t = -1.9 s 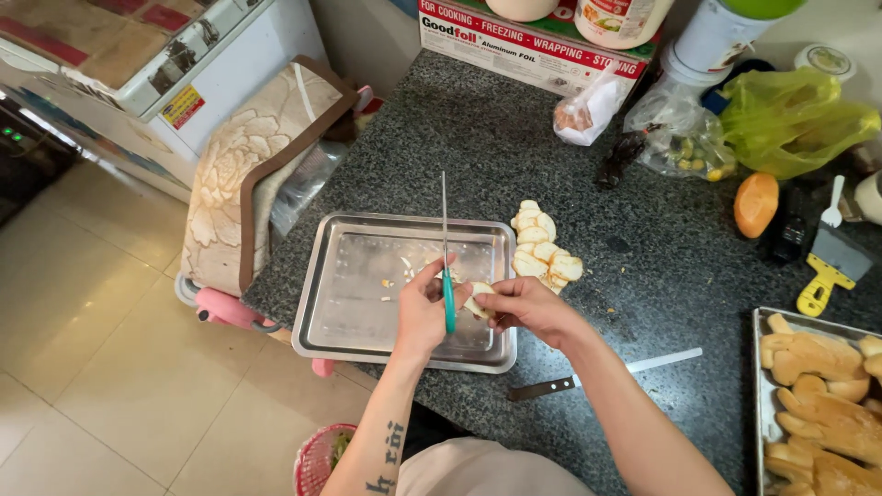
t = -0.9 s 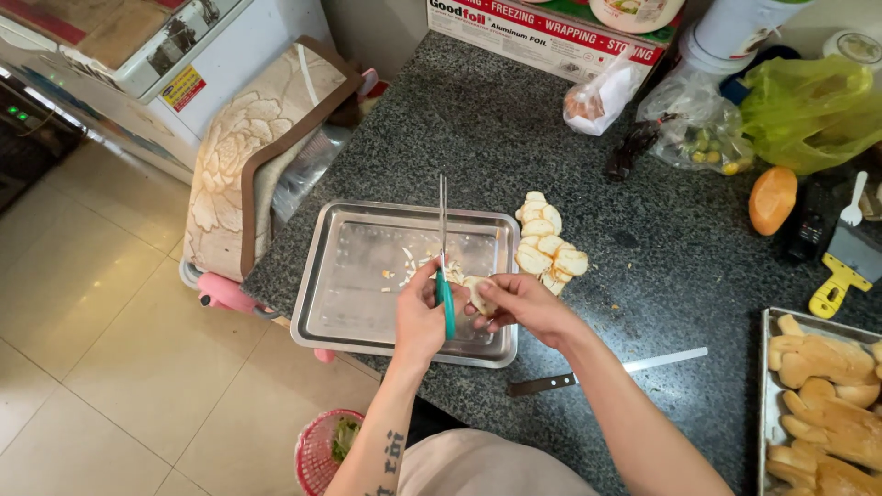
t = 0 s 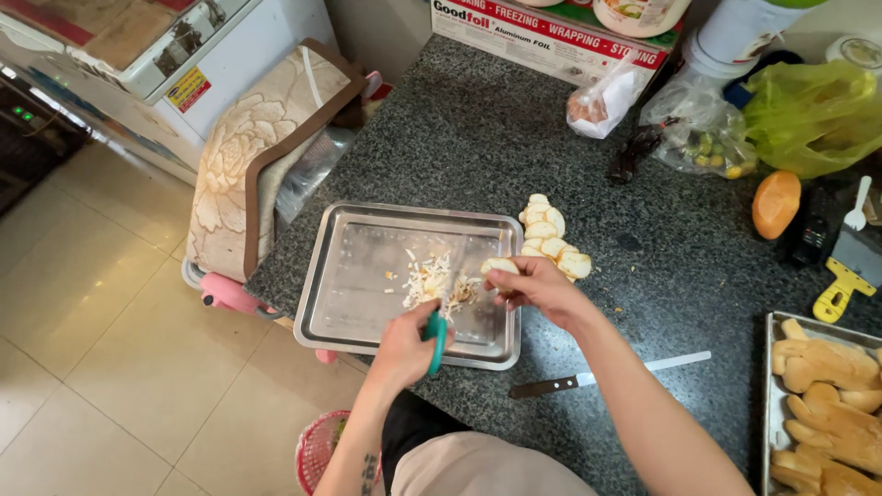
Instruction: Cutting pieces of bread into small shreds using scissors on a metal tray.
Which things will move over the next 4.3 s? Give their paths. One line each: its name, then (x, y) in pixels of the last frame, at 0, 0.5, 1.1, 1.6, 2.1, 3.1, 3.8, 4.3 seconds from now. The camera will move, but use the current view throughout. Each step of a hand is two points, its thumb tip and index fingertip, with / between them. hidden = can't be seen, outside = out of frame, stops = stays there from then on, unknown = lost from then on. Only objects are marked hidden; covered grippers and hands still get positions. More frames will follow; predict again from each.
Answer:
left hand: (457, 338)/(440, 304) (460, 344)/(454, 315) (460, 348)/(451, 324) (467, 350)/(454, 321) (460, 356)/(462, 345) (462, 356)/(463, 346) (465, 348)/(452, 319) (461, 351)/(464, 334)
right hand: (492, 275)/(491, 275) (478, 280)/(482, 283) stops

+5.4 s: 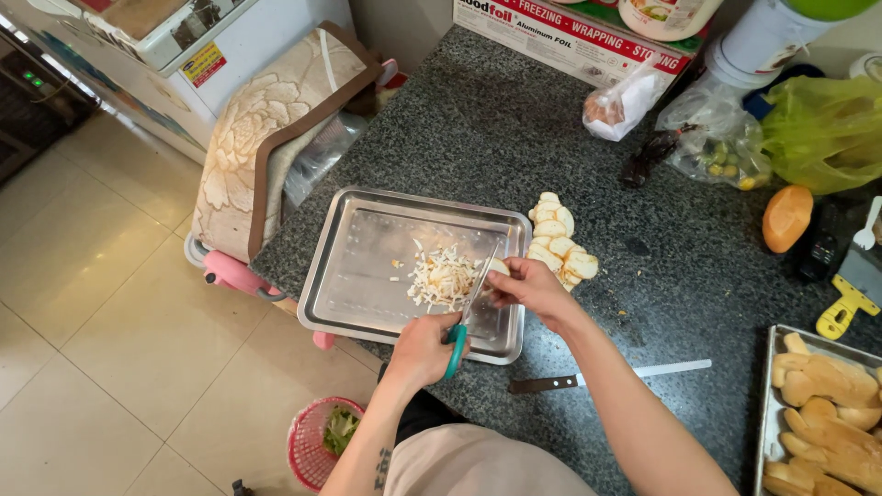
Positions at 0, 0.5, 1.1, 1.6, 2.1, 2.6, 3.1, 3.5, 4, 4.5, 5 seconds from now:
left hand: (470, 349)/(468, 338) (469, 342)/(459, 318) (470, 346)/(466, 326) (461, 338)/(452, 310) (474, 345)/(463, 318) (467, 349)/(472, 330) (466, 348)/(456, 315) (466, 349)/(456, 321) (462, 347)/(468, 338) (468, 349)/(459, 314) (465, 349)/(468, 341)

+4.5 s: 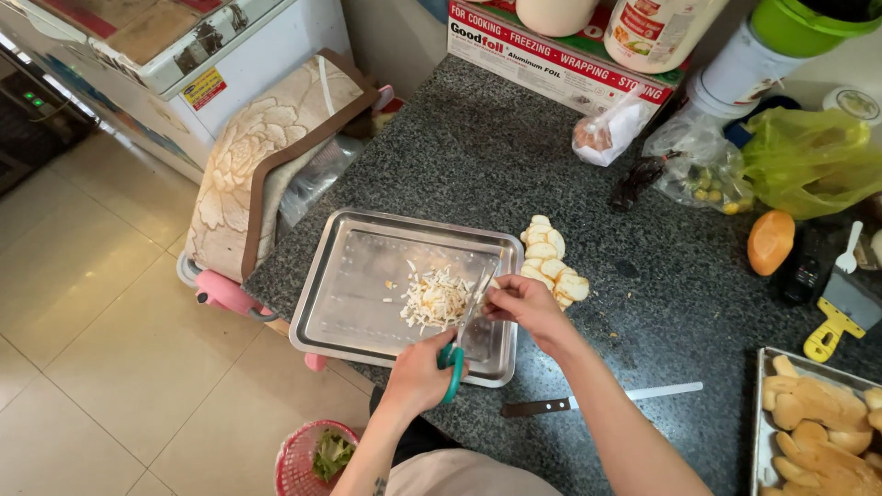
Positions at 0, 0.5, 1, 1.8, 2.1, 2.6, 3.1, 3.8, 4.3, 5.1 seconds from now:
left hand: (463, 369)/(454, 333) (460, 369)/(463, 361) (458, 364)/(445, 335) (463, 368)/(465, 352) (459, 371)/(445, 339) (459, 373)/(456, 353) (456, 365)/(442, 338) (465, 367)/(466, 352) (464, 368)/(449, 338) (467, 373)/(470, 360)

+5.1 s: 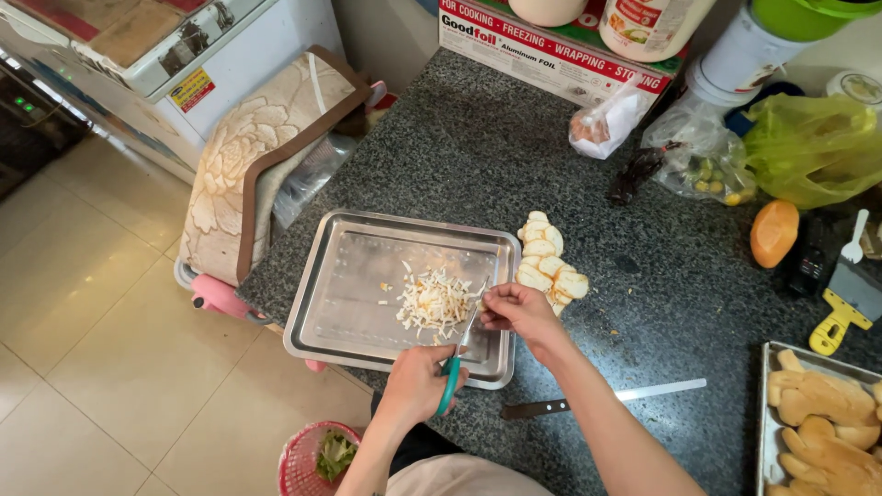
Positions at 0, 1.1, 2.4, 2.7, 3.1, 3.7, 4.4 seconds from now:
left hand: (463, 379)/(466, 365) (466, 371)/(469, 353) (461, 373)/(459, 358) (460, 368)/(466, 348) (461, 362)/(456, 329) (465, 373)/(465, 347) (462, 371)/(450, 341)

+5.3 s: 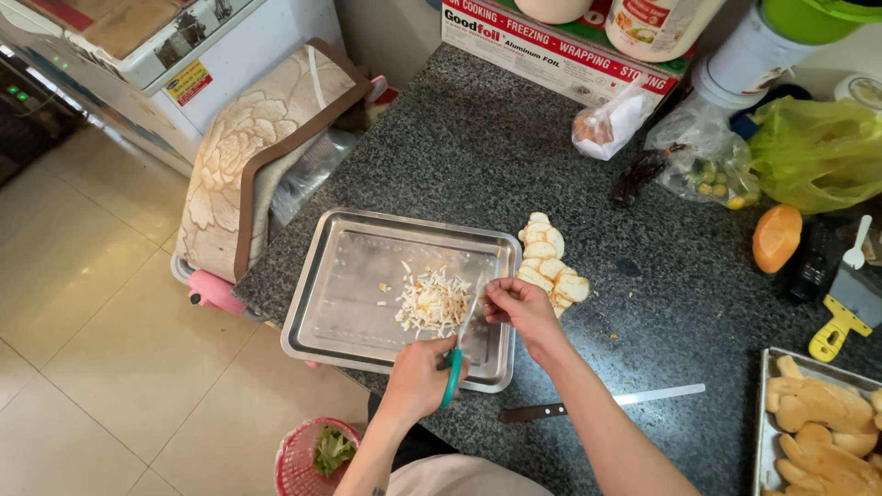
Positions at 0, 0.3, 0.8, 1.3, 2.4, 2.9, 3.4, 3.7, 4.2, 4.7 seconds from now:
teal-handled scissors: (460, 335) (459, 337) (460, 345) (456, 337) (459, 346) (440, 333) (424, 331) (433, 330) (455, 334) (467, 344)
small stack of bread slices: (484, 288) (484, 287) (484, 290) (484, 290) (485, 291) (514, 287) (601, 293) hidden hidden hidden
small stack of bread slices: (573, 287) (573, 287) (573, 287) (573, 287) (573, 287) (573, 287) (573, 287) (579, 287) (584, 284) (517, 290)
left hand: (464, 368)/(462, 353) (462, 375)/(452, 347) (461, 381)/(462, 368) (460, 372)/(453, 353) (464, 382)/(467, 369) (451, 366)/(448, 332) (439, 359)/(442, 338) (450, 356)/(449, 334) (469, 359)/(469, 334) (472, 382)/(458, 345)
right hand: (492, 290)/(485, 291) (492, 290)/(487, 289) (489, 294)/(483, 294) (491, 291)/(484, 293) (489, 294)/(484, 297) (503, 294)/(500, 284) (594, 297)/(600, 289) (575, 300)/(589, 267) (581, 291)/(578, 286) (516, 288)/(513, 282)

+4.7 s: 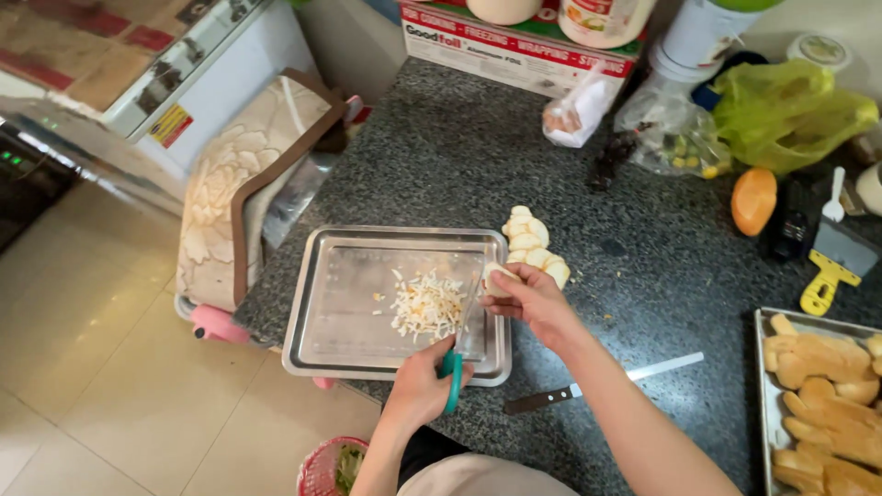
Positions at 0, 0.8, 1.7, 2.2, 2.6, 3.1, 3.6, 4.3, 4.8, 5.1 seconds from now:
teal-handled scissors: (459, 338) (439, 342) (449, 333) (448, 341) (441, 339) (443, 342) (436, 343) (449, 337) stops
small stack of bread slices: (498, 278) (469, 298) (482, 292) (478, 296) (479, 292) (477, 297) (475, 295) (485, 295) stops
left hand: (468, 373)/(451, 340) (445, 377)/(434, 348) (453, 369)/(441, 339) (448, 374)/(447, 352) (446, 375)/(432, 345) (448, 378)/(435, 349) (441, 378)/(433, 350) (455, 374)/(445, 341) (455, 372)/(449, 367) (451, 372)/(438, 344)
right hand: (498, 278)/(497, 273) (461, 300)/(458, 299) (473, 296)/(469, 294) (471, 301)/(466, 300) (473, 295)/(470, 294) (468, 302)/(466, 302) (466, 299)/(464, 300) (472, 303)/(472, 305) (473, 297)/(471, 297) (477, 295)/(473, 293)

